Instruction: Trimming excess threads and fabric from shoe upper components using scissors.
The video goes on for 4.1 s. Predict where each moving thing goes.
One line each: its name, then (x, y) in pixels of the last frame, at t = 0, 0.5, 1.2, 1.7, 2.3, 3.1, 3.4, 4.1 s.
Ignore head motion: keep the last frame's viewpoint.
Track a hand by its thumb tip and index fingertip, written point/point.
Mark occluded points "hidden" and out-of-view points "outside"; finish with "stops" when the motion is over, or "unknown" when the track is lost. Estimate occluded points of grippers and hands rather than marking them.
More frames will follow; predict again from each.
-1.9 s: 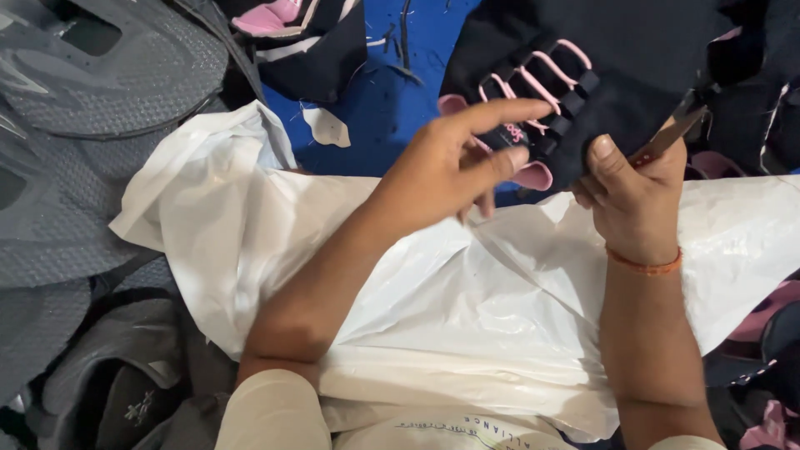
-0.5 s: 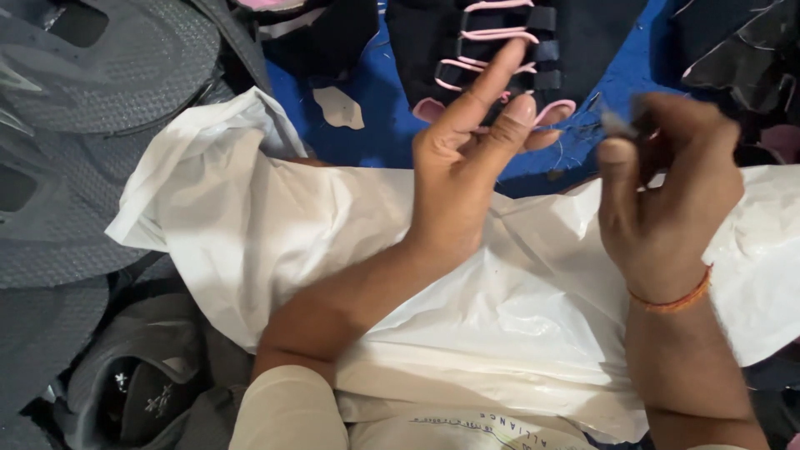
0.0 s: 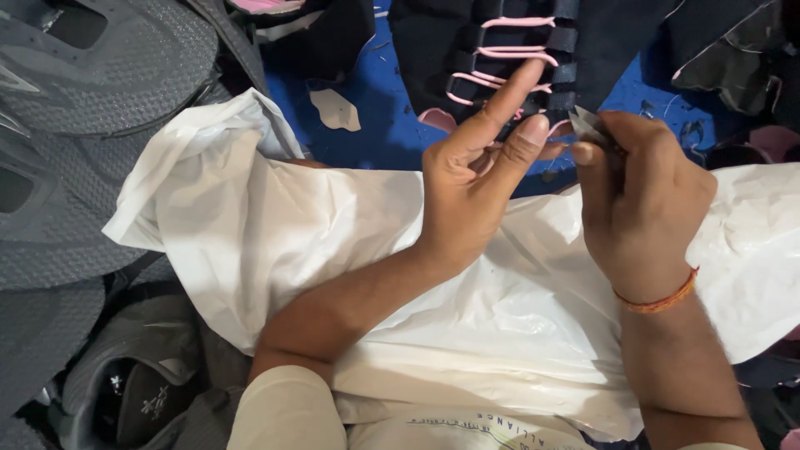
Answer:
navy shoe upper with pink laces: (519, 50) (521, 50) (518, 47) (660, 81) (623, 146) (609, 148) (469, 52) (439, 121)
thread snip scissors: (591, 130) (590, 130) (584, 130) (788, 137) (777, 153) (756, 154) (707, 157) (724, 122)
left hand: (537, 132)/(533, 76) (537, 132)/(531, 75) (538, 129)/(532, 73) (538, 200)/(593, 157) (554, 198)/(577, 148) (543, 208)/(563, 155) (514, 219)/(484, 233) (419, 101)/(403, 73)
right hand: (575, 139)/(613, 127) (575, 136)/(614, 128) (580, 138)/(610, 133) (694, 138)/(732, 84) (695, 164)/(718, 113) (681, 154)/(715, 96) (738, 145)/(652, 117) (642, 118)/(646, 120)

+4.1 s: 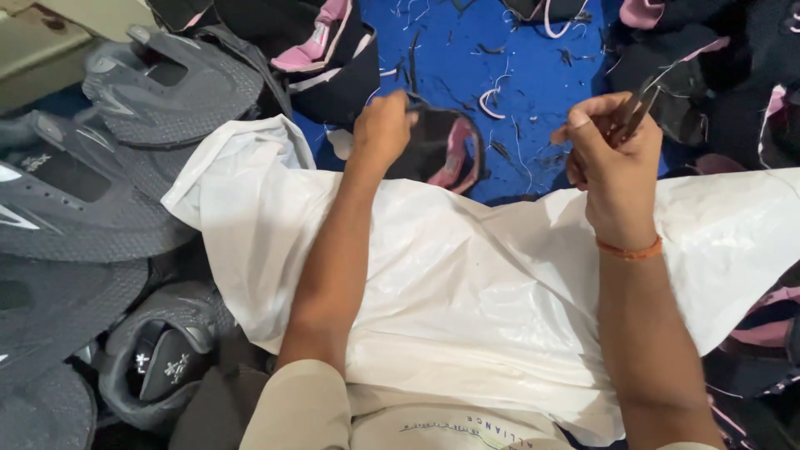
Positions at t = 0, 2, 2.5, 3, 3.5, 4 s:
thread snip scissors: (635, 110) hidden hidden (608, 162) (632, 80) (619, 63)
white plastic sheet: (469, 281) (469, 281) (450, 272) (442, 251) (432, 249) (436, 247)
left hand: (420, 131)/(407, 111) (501, 141)/(503, 126) (467, 182)/(474, 181) (426, 134)/(433, 136) (433, 123)/(441, 127) (488, 129)/(497, 118)
right hand: (577, 113)/(582, 115) outside/(763, 74) (564, 134)/(572, 121) (617, 166)/(611, 159) (656, 83)/(665, 81) (643, 63)/(649, 58)

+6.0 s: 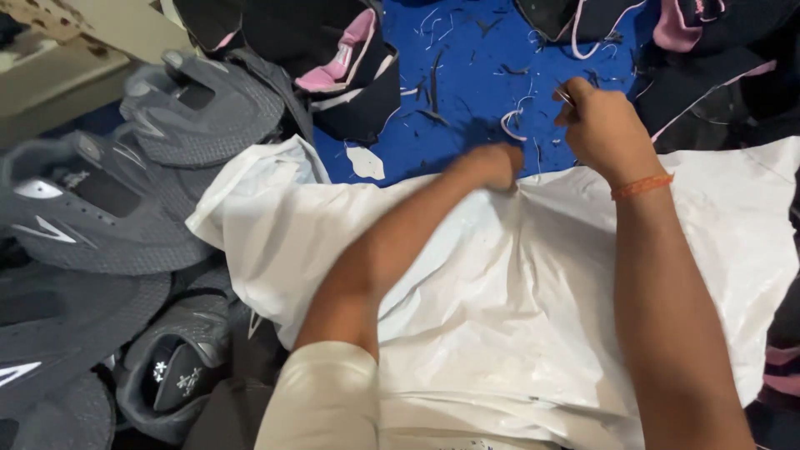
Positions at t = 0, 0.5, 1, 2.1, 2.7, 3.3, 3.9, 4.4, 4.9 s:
thread snip scissors: (566, 98) (574, 60) (592, 55) (582, 107) (555, 109) (555, 106) (504, 128) (487, 117) (542, 111)
navy shoe upper with pink laces: hidden hidden outside (492, 121) (482, 70) (467, 81) (459, 102) (451, 99) (458, 92)
right hand: (574, 115)/(564, 102) (584, 80)/(571, 64) (581, 60)/(570, 47) (566, 119)/(553, 106) (510, 126)/(522, 117) (494, 131)/(506, 89) (471, 152)/(498, 102) (485, 130)/(498, 111) (490, 127)/(523, 121)

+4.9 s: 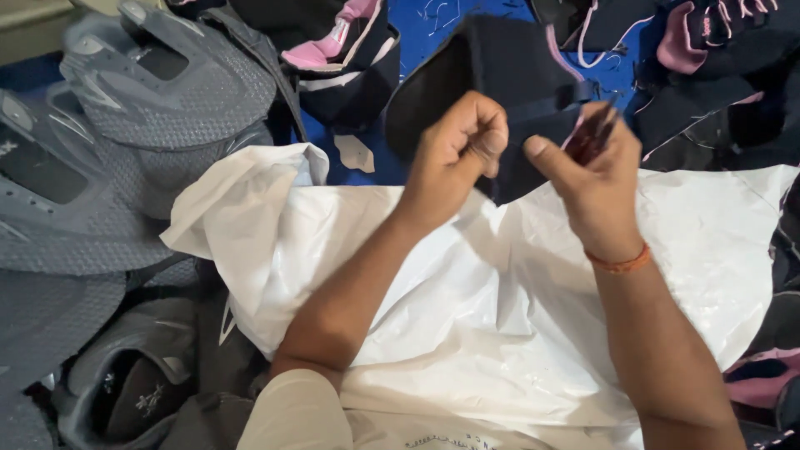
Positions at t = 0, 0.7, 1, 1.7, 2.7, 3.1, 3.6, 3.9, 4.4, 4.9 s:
thread snip scissors: (594, 132) (618, 129) (597, 136) (604, 142) (508, 155) (512, 137) (637, 144) (499, 217) (693, 147) (707, 136)
navy shoe upper with pink laces: (500, 100) (532, 85) (505, 99) (477, 111) (466, 114) (472, 108) (548, 87) (499, 86) (560, 118) (564, 126)
left hand: (505, 131)/(498, 136) (508, 126)/(493, 132) (471, 110)/(468, 125) (478, 116)/(469, 114) (482, 137)/(476, 138) (477, 134)/(474, 134) (482, 118)/(477, 116) (460, 103)/(465, 84) (482, 153)/(496, 120) (487, 152)/(502, 115)
right hand: (529, 143)/(568, 140) (572, 127)/(590, 131) (547, 141)/(568, 153) (585, 143)/(598, 130) (505, 173)/(529, 145) (517, 157)/(536, 143) (557, 154)/(590, 138) (493, 188)/(492, 173) (608, 162)/(638, 94) (628, 146)/(652, 94)

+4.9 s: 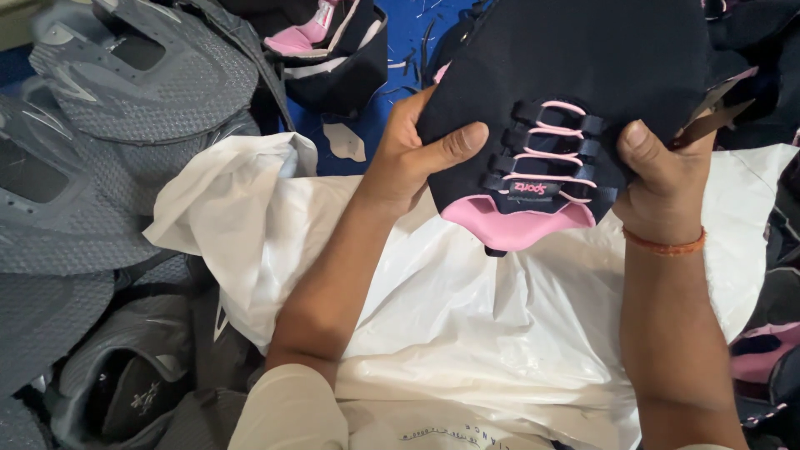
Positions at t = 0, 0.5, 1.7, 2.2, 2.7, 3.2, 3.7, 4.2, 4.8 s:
thread snip scissors: (710, 115) (722, 121) (626, 90) (544, 137) (541, 141) (538, 142) (542, 139) (542, 135) (544, 129)
navy shoe upper with pink laces: (562, 106) (583, 80) (523, 86) (533, 59) (536, 57) (538, 61) (563, 59) stops
left hand: (482, 136)/(497, 95) (473, 82)/(437, 39) (491, 122)/(480, 81) (483, 115)/(474, 88) (483, 123)/(481, 97) (488, 127)/(484, 102) (492, 124)/(489, 96) (487, 127)/(484, 101) (493, 142)/(499, 114)
right hand: (629, 127)/(653, 70) (646, 115)/(666, 96) (611, 110)/(630, 85) (526, 164)/(567, 115) (520, 159)/(553, 113) (518, 163)/(554, 114) (522, 154)/(561, 118) (531, 143)/(555, 119) (522, 151)/(559, 124)

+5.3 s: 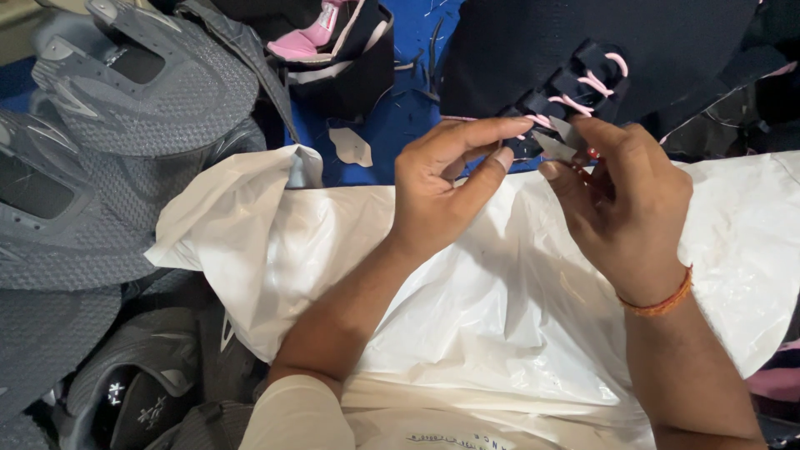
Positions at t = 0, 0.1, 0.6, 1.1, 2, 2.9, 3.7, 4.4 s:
thread snip scissors: (565, 144) (565, 142) (553, 148) (564, 152) (561, 169) (545, 147) (548, 155) (535, 161)
navy shoe upper with pink laces: (581, 69) (581, 68) (578, 73) (579, 75) (559, 81) (559, 86) (561, 88) (562, 95)
left hand: (508, 157)/(516, 131) (510, 158)/(517, 129) (519, 165)/(523, 125) (520, 165)/(519, 121) (477, 115)/(467, 117) (494, 133)/(500, 118) (494, 137)/(500, 123) (497, 139)/(501, 129)
right hand: (542, 162)/(583, 132) (541, 159)/(581, 130) (540, 163)/(565, 123) (537, 174)/(591, 132) (532, 179)/(575, 140) (529, 164)/(565, 142) (531, 178)/(562, 139) (527, 190)/(558, 149)

